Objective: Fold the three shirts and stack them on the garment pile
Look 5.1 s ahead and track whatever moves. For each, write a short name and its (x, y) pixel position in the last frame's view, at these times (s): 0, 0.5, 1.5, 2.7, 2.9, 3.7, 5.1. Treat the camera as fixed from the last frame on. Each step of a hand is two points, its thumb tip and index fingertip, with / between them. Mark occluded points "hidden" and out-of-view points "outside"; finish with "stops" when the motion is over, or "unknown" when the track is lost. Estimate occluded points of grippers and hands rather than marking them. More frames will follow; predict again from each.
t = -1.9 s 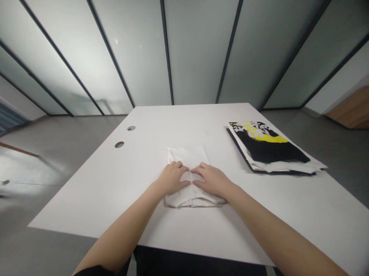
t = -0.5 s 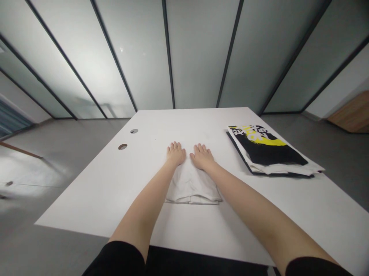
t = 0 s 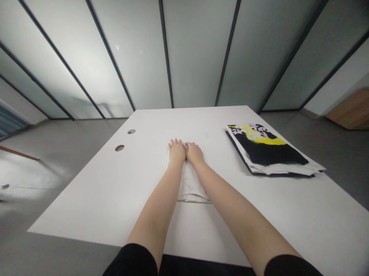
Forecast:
folded white T-shirt: (189, 172) (188, 175) (194, 161) (196, 189) (196, 189) (197, 193) (194, 189)
left hand: (181, 146)/(181, 141) (181, 156)/(176, 148) (188, 163)/(184, 154) (190, 167)/(191, 157) (183, 161)/(181, 153) (182, 159)/(177, 155) (176, 158)/(177, 154)
right hand: (187, 147)/(184, 146) (191, 156)/(193, 149) (201, 157)/(197, 149) (193, 163)/(192, 161) (200, 157)/(199, 153) (201, 156)/(202, 149) (205, 161)/(202, 153)

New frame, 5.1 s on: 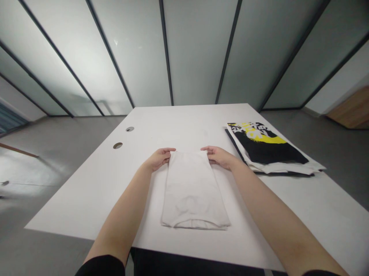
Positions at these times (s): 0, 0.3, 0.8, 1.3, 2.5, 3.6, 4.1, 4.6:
folded white T-shirt: (192, 186) (192, 187) (192, 186) (193, 180) (197, 186) (182, 164) (185, 167) (187, 170)
left hand: (174, 156)/(175, 151) (174, 155)/(176, 151) (175, 156)/(177, 153) (176, 150)/(172, 146) (192, 162)/(188, 156) (181, 156)/(182, 150) (197, 170)/(197, 160) (196, 161)/(199, 164)
right hand: (204, 159)/(200, 151) (203, 155)/(201, 152) (202, 155)/(200, 153) (205, 148)/(203, 144) (193, 160)/(189, 153) (184, 166)/(185, 155) (205, 151)/(206, 148) (203, 152)/(207, 152)

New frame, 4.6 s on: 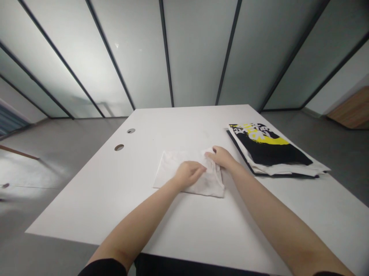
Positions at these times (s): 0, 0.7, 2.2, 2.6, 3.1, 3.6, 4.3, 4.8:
folded white T-shirt: (189, 172) (185, 167) (264, 140) stops
left hand: (199, 163)/(202, 165) (185, 155)/(182, 150) (183, 153)/(187, 154) (182, 156)/(181, 147) (186, 160)/(181, 150) unknown
right hand: (206, 153)/(210, 154) (198, 155)/(196, 154) (248, 150)/(249, 146) (198, 161)/(196, 152) (196, 164)/(196, 154) (196, 164)/(195, 154) (196, 164)/(196, 154) (205, 165)/(201, 161)

